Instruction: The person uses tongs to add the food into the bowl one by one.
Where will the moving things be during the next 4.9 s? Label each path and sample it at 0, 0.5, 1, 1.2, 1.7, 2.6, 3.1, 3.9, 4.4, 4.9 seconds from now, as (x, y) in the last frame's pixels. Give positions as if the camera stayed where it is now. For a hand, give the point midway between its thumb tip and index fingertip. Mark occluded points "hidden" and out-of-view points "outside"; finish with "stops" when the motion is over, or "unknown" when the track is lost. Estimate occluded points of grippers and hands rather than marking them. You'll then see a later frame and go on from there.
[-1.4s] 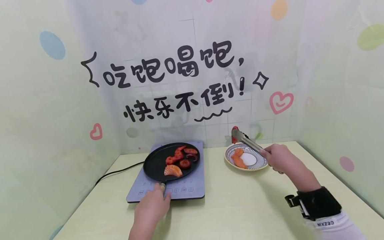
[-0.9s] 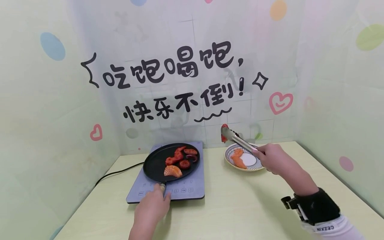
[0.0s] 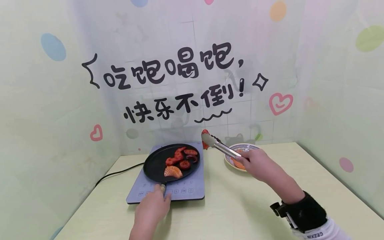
metal tongs with red handles: (232, 153) (211, 157) (191, 164) (186, 168) (181, 176) (182, 175) (184, 172) (208, 151) (240, 142) (262, 156)
red chicken wing piece: (205, 139) (187, 144) (168, 154) (162, 158) (158, 167) (157, 171) stops
right hand: (230, 162) (214, 167) (193, 173) (189, 177) (184, 186) (184, 185) (187, 182) (208, 160) (240, 153) (260, 160)

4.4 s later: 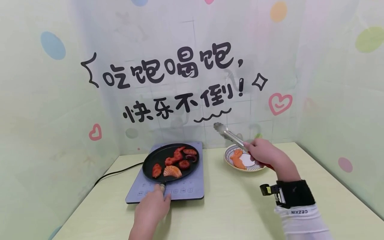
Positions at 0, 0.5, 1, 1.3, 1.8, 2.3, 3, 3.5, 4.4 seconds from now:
metal tongs with red handles: (239, 142) (261, 156) (265, 162) (256, 160) (252, 161) (252, 161) (254, 157) (259, 156) (255, 148)
orange salmon slice: (237, 154) (237, 154) (237, 154) (237, 154) (231, 153) (231, 153) (227, 144) (230, 144) (221, 132)
right hand: (239, 153) (260, 160) (263, 164) (254, 163) (250, 164) (251, 164) (252, 160) (257, 162) (253, 155)

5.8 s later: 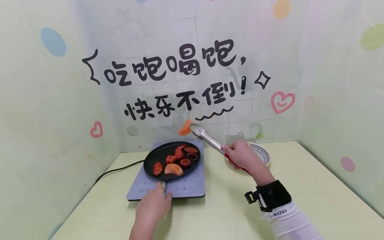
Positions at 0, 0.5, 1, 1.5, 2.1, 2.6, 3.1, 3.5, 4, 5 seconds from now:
metal tongs with red handles: (219, 147) (196, 156) (188, 152) (172, 147) (165, 151) (168, 152) (172, 154) (176, 151) (183, 141) (244, 137)
orange salmon slice: (185, 129) (169, 147) (164, 151) (158, 155) (155, 158) stops
right hand: (219, 155) (200, 163) (189, 156) (177, 147) (171, 149) (171, 155) (174, 154) (179, 151) (184, 149) (243, 145)

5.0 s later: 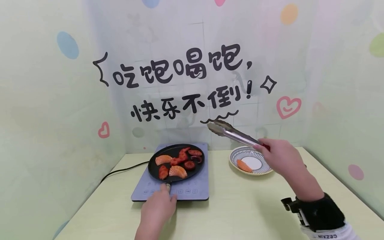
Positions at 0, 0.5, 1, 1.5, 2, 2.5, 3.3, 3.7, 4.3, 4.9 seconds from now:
metal tongs with red handles: (250, 141) (275, 155) (271, 166) (278, 165) (282, 164) (282, 163) (270, 153) (251, 156) (233, 168) (215, 151)
orange salmon slice: (244, 166) (244, 166) (244, 166) (250, 163) (251, 163) (251, 163) (234, 144) (216, 146) (192, 149) (182, 141)
right hand: (249, 149) (273, 162) (271, 171) (280, 170) (283, 168) (282, 168) (271, 159) (254, 162) (230, 172) (213, 155)

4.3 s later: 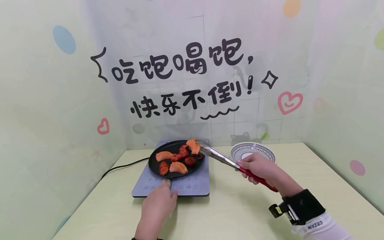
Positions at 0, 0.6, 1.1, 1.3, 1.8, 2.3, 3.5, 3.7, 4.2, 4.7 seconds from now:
metal tongs with red handles: (234, 165) (215, 148) (200, 142) (196, 143) (196, 146) (194, 147) (199, 141) (202, 141) (203, 148) (207, 153)
orange salmon slice: (193, 146) (182, 138) (175, 141) (173, 144) (173, 148) stops
right hand: (231, 168) (214, 152) (199, 146) (195, 145) (195, 148) (194, 149) (199, 145) (201, 145) (201, 152) (204, 159)

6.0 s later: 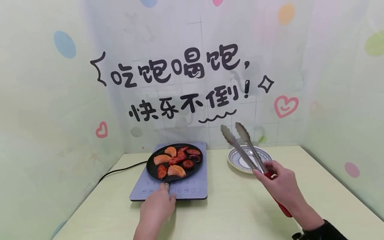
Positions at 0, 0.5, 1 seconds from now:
metal tongs with red handles: (258, 165) (266, 175) (269, 182)
right hand: (251, 169) (262, 180) (263, 187)

